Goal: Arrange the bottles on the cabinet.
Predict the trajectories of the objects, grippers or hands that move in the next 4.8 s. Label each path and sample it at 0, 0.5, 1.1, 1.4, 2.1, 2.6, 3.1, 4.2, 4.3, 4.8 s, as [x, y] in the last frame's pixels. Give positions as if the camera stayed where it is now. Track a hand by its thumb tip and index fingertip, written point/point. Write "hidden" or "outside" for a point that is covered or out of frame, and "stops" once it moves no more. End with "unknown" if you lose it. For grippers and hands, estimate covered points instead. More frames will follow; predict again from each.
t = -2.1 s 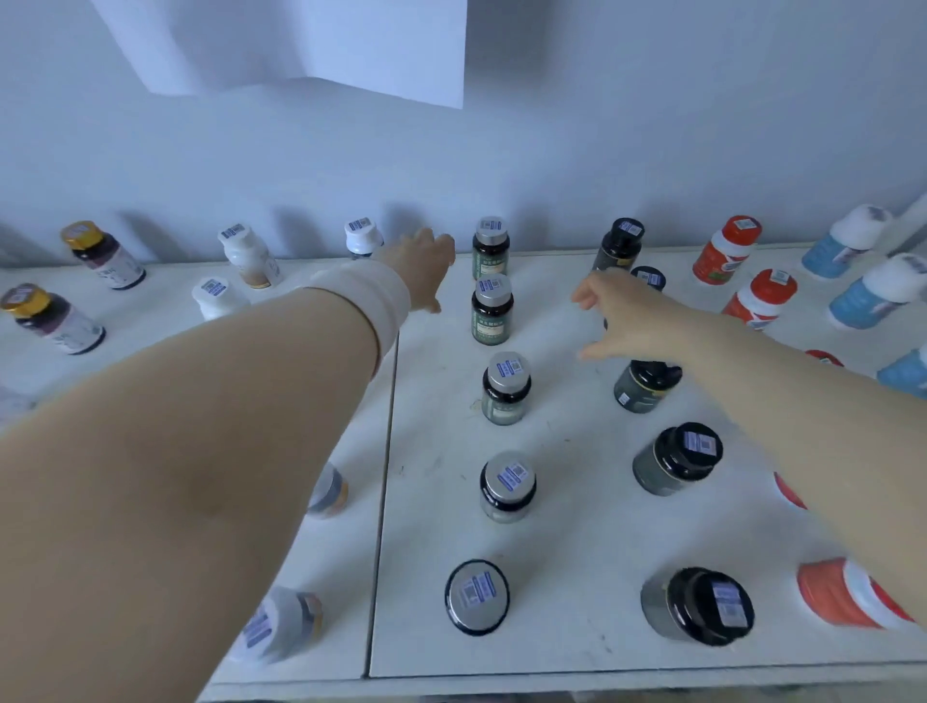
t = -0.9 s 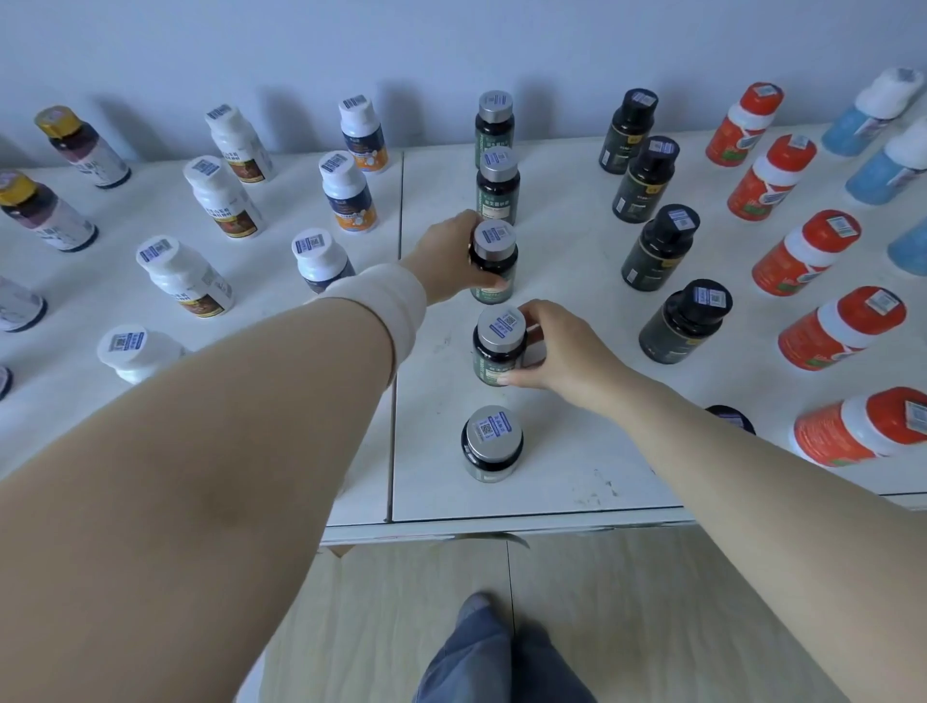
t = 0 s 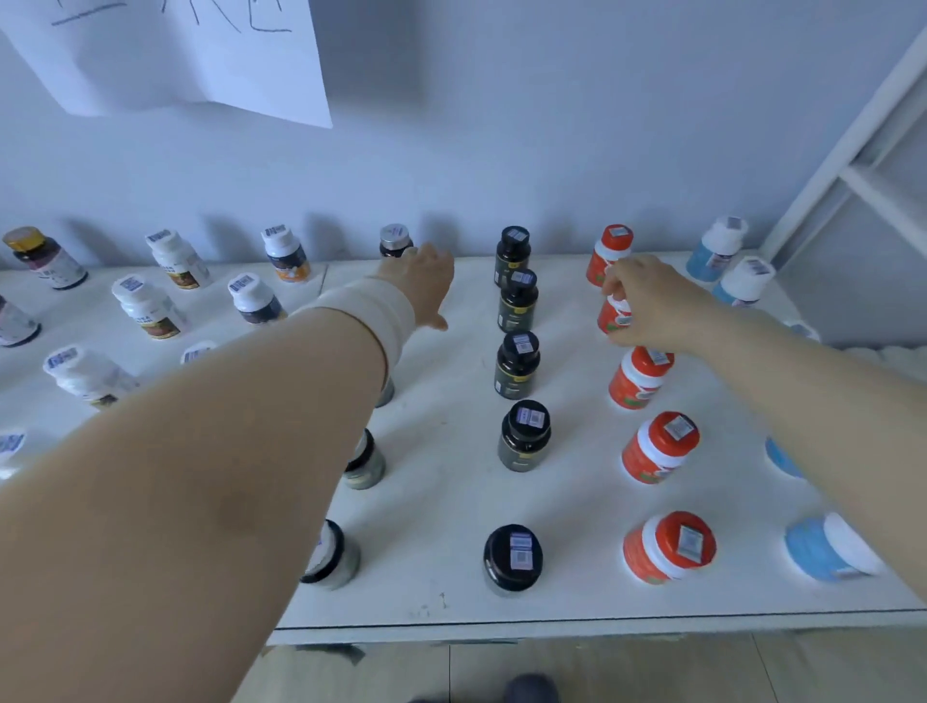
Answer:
black bottle with black cap: [517, 364] [517, 364] [517, 364] [517, 364] [517, 364] [516, 363] [498, 363] hidden hidden hidden
left hand: [450, 320]/[439, 263] [493, 280]/[480, 240] [512, 259]/[497, 233] [513, 263]/[496, 229] [463, 363]/[455, 305] [521, 387]/[508, 336] [506, 377]/[489, 335] [609, 309]/[589, 255] [614, 285]/[594, 240] [615, 268]/[599, 237]
right hand: [605, 337]/[601, 290] [542, 313]/[555, 270] [503, 313]/[520, 276] [504, 314]/[519, 277] [594, 380]/[584, 325] [519, 471]/[533, 404] [506, 458]/[522, 405] [761, 316]/[760, 269] [726, 309]/[728, 264] [605, 322]/[619, 274]

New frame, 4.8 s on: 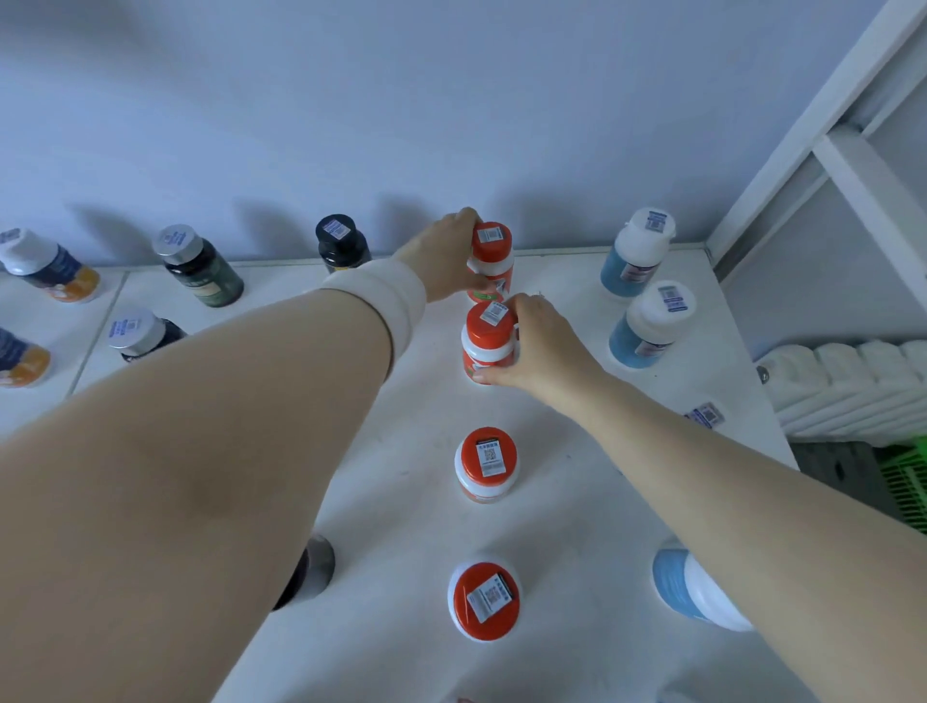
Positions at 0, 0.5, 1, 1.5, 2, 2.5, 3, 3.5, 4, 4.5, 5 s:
red and white bottle: [490, 258] [489, 247] [486, 239] stops
left hand: [494, 284]/[479, 235] [493, 275]/[477, 222] [396, 359]/[397, 280] [442, 505]/[433, 411] [505, 486]/[485, 400] [501, 477]/[477, 382] [555, 396]/[543, 297] [613, 318]/[595, 253] [640, 275]/[620, 226] [632, 265]/[605, 221] [595, 277]/[581, 210]
right hand: [465, 369]/[496, 293] [468, 361]/[492, 294] [617, 418]/[621, 341] [561, 624]/[572, 506] [461, 618]/[496, 512] [467, 630]/[504, 509] [812, 421]/[834, 326] [719, 372]/[738, 296] [633, 354]/[651, 300] [625, 348]/[644, 296] [690, 340]/[715, 279]

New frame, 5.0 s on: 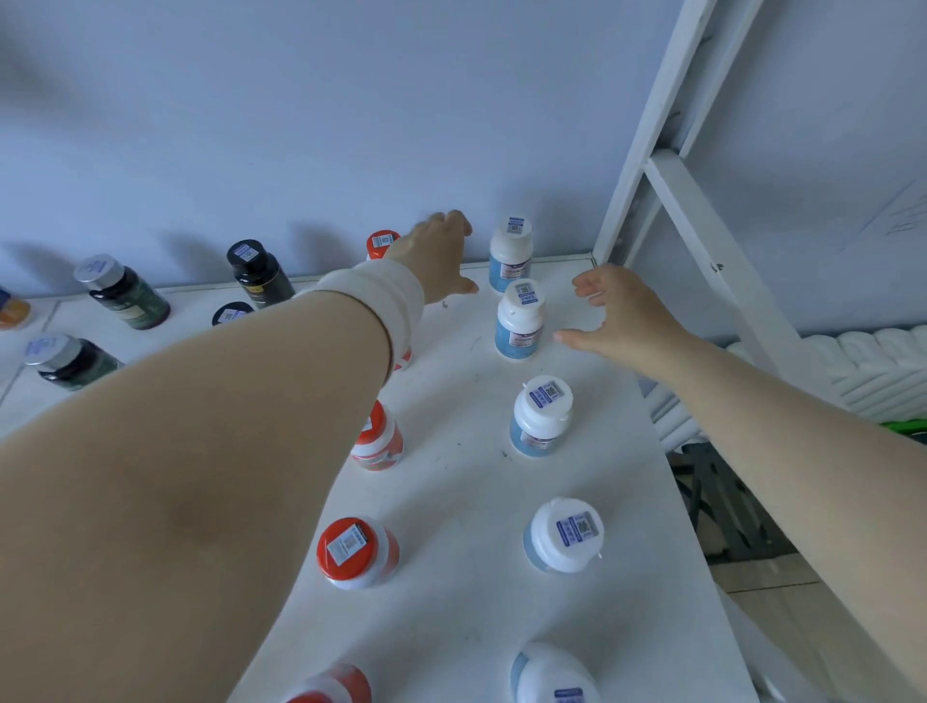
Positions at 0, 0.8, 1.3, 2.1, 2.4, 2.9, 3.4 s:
white bottle with blue label: [540, 415] [542, 422] [543, 422] [558, 454] stops
white bottle with blue label: [562, 535] [562, 535] [560, 526] [559, 529] [559, 529] [561, 527] [557, 516]
white bottle with blue label: [552, 678] [552, 678] [552, 678] [552, 678] [552, 678] [555, 687] [588, 687]
left hand: [476, 283]/[463, 227] [553, 453]/[531, 369] [549, 433]/[536, 371] [460, 569]/[464, 477] [488, 616]/[473, 526] [580, 583]/[540, 487] [578, 556]/[537, 480]
right hand: [552, 333]/[573, 280] [577, 563]/[593, 468] [545, 559]/[568, 491] [673, 659]/[653, 550] outside/[637, 612] outside/[571, 646] outside/[596, 643]

